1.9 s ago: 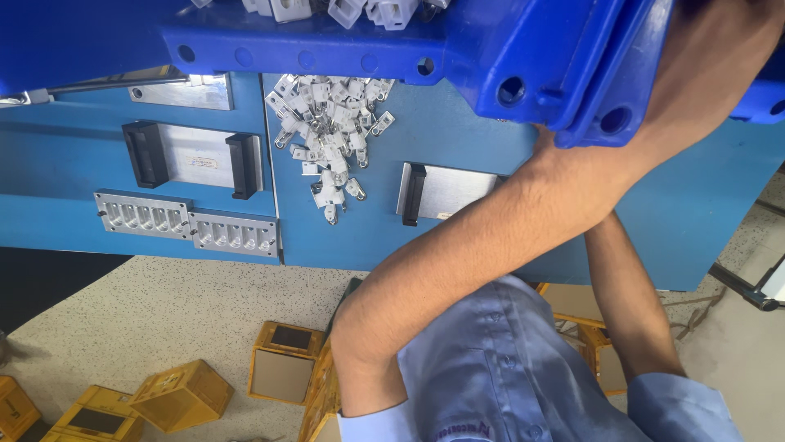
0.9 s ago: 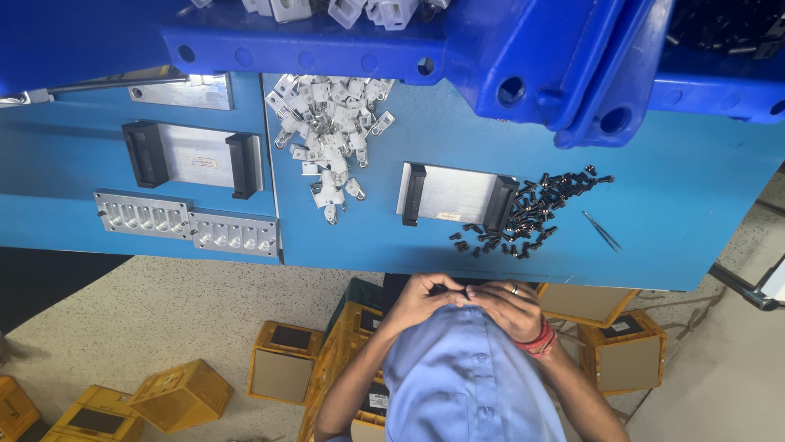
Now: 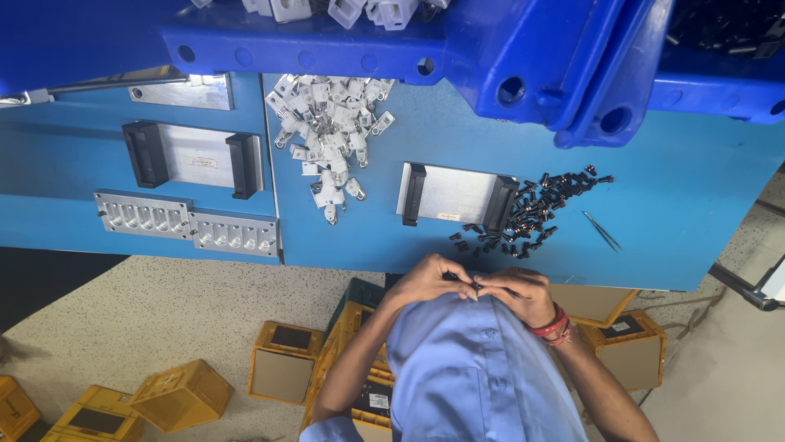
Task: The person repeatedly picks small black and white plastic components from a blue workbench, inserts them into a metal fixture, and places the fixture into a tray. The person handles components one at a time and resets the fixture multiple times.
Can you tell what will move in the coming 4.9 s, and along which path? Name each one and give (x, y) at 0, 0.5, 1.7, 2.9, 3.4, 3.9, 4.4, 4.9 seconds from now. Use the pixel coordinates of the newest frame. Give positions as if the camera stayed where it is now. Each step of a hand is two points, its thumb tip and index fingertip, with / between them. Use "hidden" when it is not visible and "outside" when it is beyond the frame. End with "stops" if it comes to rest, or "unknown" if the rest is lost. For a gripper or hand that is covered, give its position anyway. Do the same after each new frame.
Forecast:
left hand: (470, 289)/(471, 289) (459, 256)/(464, 256) (461, 284)/(469, 283) (401, 267)/(412, 253) (452, 290)/(459, 281) (478, 301)/(464, 282) (392, 267)/(406, 228) (259, 242)/(242, 212)
right hand: (483, 293)/(482, 278) (474, 261)/(477, 241) (467, 293)/(471, 282) (496, 130)/(504, 119) (466, 295)/(460, 286) (484, 297)/(481, 284) (513, 286)/(513, 271) (520, 281)/(517, 269)

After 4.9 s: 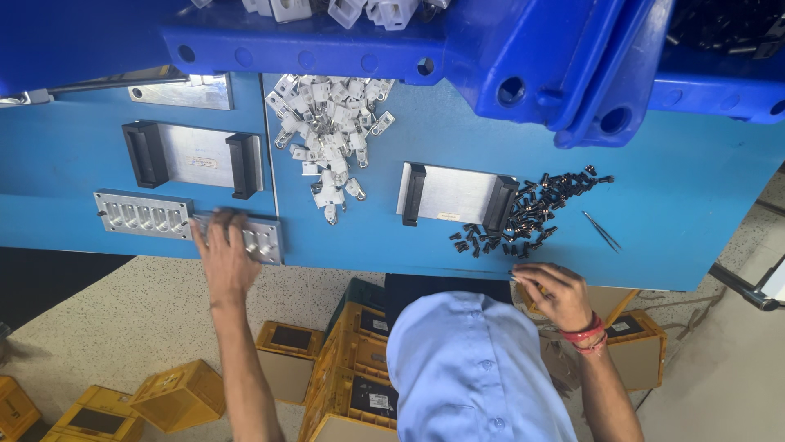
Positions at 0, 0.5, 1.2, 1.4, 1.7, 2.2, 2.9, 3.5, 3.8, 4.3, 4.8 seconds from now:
metal five-slot fixture plate: (239, 238) (464, 208) stops
metal tweezers: (601, 231) (601, 231) (601, 231) (601, 231) (601, 231) (596, 229) (472, 285) hidden hidden hidden hidden
small white plastic housing: (356, 189) (356, 189) (380, 229) (401, 251) (403, 259) (405, 274) (452, 278) (447, 229) (444, 207) stops
small white plastic housing: (331, 214) (331, 214) (331, 214) (331, 214) (331, 214) (331, 214) (331, 214) (331, 214) (328, 223) (401, 261) (407, 278)
left hand: (259, 243)/(242, 213) (449, 233)/(477, 176) (376, 246)/(386, 231) (402, 258)/(398, 245) (432, 290)/(438, 274) (407, 282)/(418, 266) (454, 282)/(459, 262) (376, 242)/(366, 225) (351, 225)/(332, 217) (396, 260)/(406, 248) (411, 288)/(414, 266)
right hand: (521, 282)/(518, 270) (528, 292)/(528, 283) (485, 298)/(483, 291) (454, 302)/(455, 290) (434, 286)/(443, 277) (589, 225)/(592, 225) (485, 316)/(478, 302) (437, 239)/(450, 220) (442, 230)/(459, 208) (448, 251)/(456, 242) (421, 281)/(427, 269)

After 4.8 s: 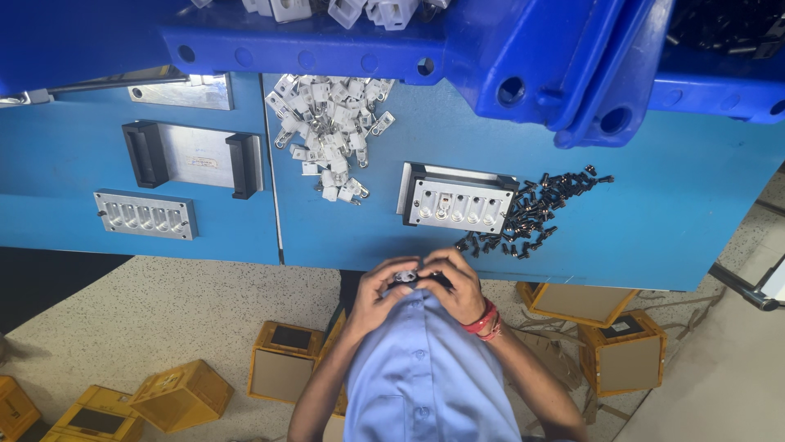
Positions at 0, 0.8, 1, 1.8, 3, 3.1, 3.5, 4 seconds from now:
small white plastic housing: (406, 276) (421, 275) (459, 230) (459, 207) stops
small white plastic housing: (356, 188) (356, 188) (356, 188) (384, 229) (420, 249) (426, 214) (426, 204) (426, 204)
small white plastic housing: (346, 194) (346, 194) (346, 194) (363, 226) (369, 227) (369, 227) (372, 227) (415, 269)
left hand: (411, 286)/(414, 264) (417, 318)/(419, 264) (382, 221)/(359, 200) (392, 240)/(387, 224) (418, 258)/(424, 238) (429, 231)/(428, 206) (394, 231)/(373, 201) (415, 277)/(418, 256)
right hand: (420, 280)/(426, 268) (416, 286)/(425, 265) (450, 239)/(464, 220) (452, 246)/(466, 240) (446, 320)/(446, 313) (458, 312)/(465, 305) (469, 266)/(473, 252) (437, 295)/(440, 288)

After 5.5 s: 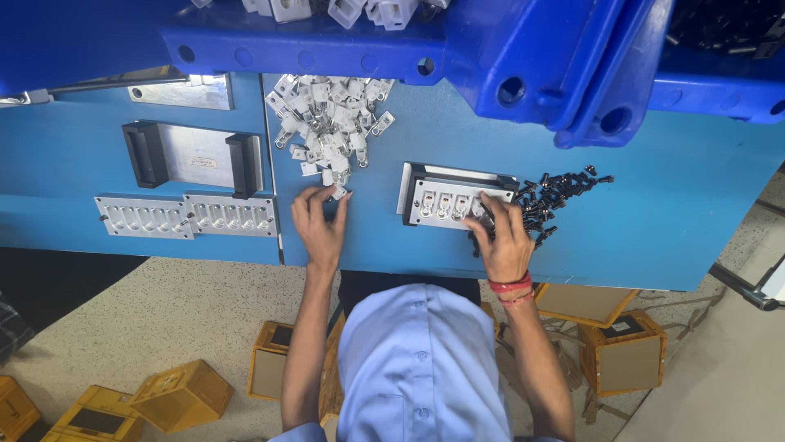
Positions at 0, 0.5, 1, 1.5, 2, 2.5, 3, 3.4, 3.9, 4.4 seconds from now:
metal five-slot fixture plate: (460, 206) (460, 206) (460, 206) (460, 206) (460, 206) (462, 205) (194, 184) (182, 166) (180, 177) (180, 177)
metal five-slot fixture plate: (231, 215) (231, 215) (231, 215) (231, 215) (231, 215) (231, 215) (231, 215) (231, 215) (231, 215) (257, 253)
small white plastic housing: (444, 205) (444, 205) (444, 205) (444, 205) (444, 205) (446, 203) (177, 181) (165, 165) (164, 175) (164, 175)
small white plastic housing: (460, 207) (460, 207) (460, 207) (460, 207) (460, 207) (462, 206) (196, 182) (182, 166) (182, 178) (182, 178)
small white plastic housing: (427, 204) (427, 204) (427, 204) (427, 204) (427, 204) (429, 202) (158, 179) (147, 164) (147, 174) (147, 174)
small white plastic housing: (477, 207) (476, 209) (476, 209) (476, 209) (476, 209) (478, 208) (214, 185) (200, 167) (199, 179) (199, 179)
small white plastic housing: (339, 193) (395, 251) (400, 274) (415, 270) (471, 285) (495, 210) (232, 186) (217, 169) (217, 180) (217, 180)
left hand: (348, 198)/(329, 189) (403, 259)/(401, 241) (402, 281)/(412, 262) (420, 276)/(427, 258) (458, 323)/(465, 266) (452, 218)/(455, 213) (196, 199)/(199, 188) (175, 183)/(181, 180) (193, 214)/(191, 202) (285, 278)/(248, 235)
right hand: (466, 224)/(488, 200) (458, 237)/(467, 232) (409, 280)/(414, 273) (439, 323)/(437, 315) (463, 292)/(478, 274) (487, 228)/(510, 200) (491, 266)/(494, 259) (410, 274)/(412, 266) (394, 286)/(397, 274) (446, 278)/(448, 270)

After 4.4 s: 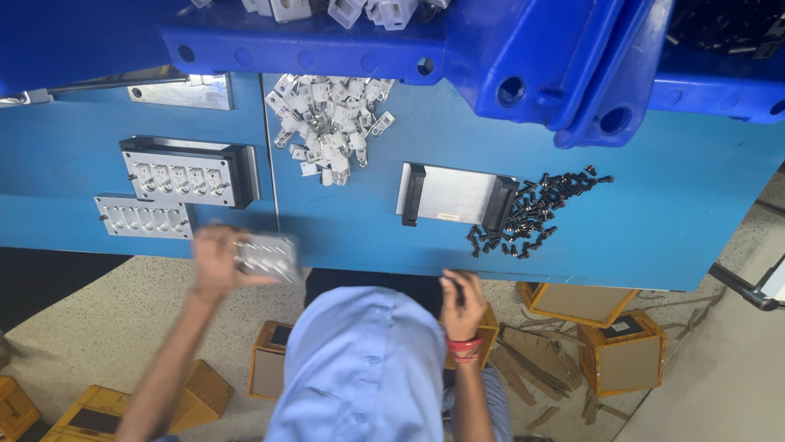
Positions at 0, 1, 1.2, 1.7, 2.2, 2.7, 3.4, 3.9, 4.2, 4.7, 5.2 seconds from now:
metal five-slot fixture plate: (255, 255) (460, 206) stops
small white plastic housing: (383, 123) (383, 123) (389, 149) (403, 215) (418, 279) (413, 273) (417, 268) (428, 200) stops
small white plastic housing: hidden hidden hidden hidden hidden hidden hidden hidden hidden (406, 261) (420, 271)
left hand: (284, 280)/(247, 236) (419, 156)/(394, 143) (395, 142)/(382, 139) (397, 233)/(405, 206) (418, 284)/(425, 264) (414, 282)/(423, 260) (407, 292)/(416, 253) (369, 177)/(360, 163) (390, 217)/(382, 200) (407, 268)/(410, 254) (421, 276)/(428, 258)
right hand: (445, 279)/(447, 271) (488, 260)/(496, 250) (461, 244)/(474, 236) (451, 272)/(453, 263) (434, 280)/(435, 270) (432, 323)/(429, 312) (414, 280)/(424, 259) (425, 217)/(437, 191) (485, 258)/(491, 248) (442, 285)/(447, 277) (450, 282)/(449, 269)

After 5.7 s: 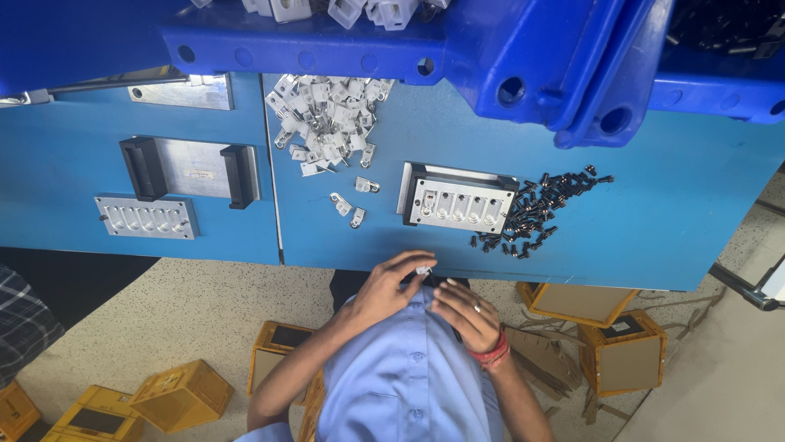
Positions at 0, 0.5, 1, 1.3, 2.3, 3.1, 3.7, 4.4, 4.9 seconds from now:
metal tweezers: (439, 284) (494, 292) hidden hidden (445, 294) (405, 333) (373, 364) (330, 371) (288, 340)
small white plastic housing: (423, 270) (444, 206) stops
small white plastic housing: (367, 185) (367, 185) (371, 208) (422, 268) (427, 273) (460, 221) (461, 209) stops
left hand: (423, 277)/(433, 259) (447, 219)/(436, 186) (387, 215)/(374, 205) (418, 277)/(425, 258) (428, 278)/(438, 261) (414, 283)/(448, 273) (165, 175)/(141, 187) (16, 249)/outside outside
right hand: (439, 316)/(438, 303) (490, 294)/(494, 285) (473, 256)/(470, 247) (439, 288)/(439, 279) (449, 325)/(447, 317) (448, 233)/(463, 213) (397, 354)/(384, 358) (349, 361)/(333, 360) (312, 328)/(295, 330)

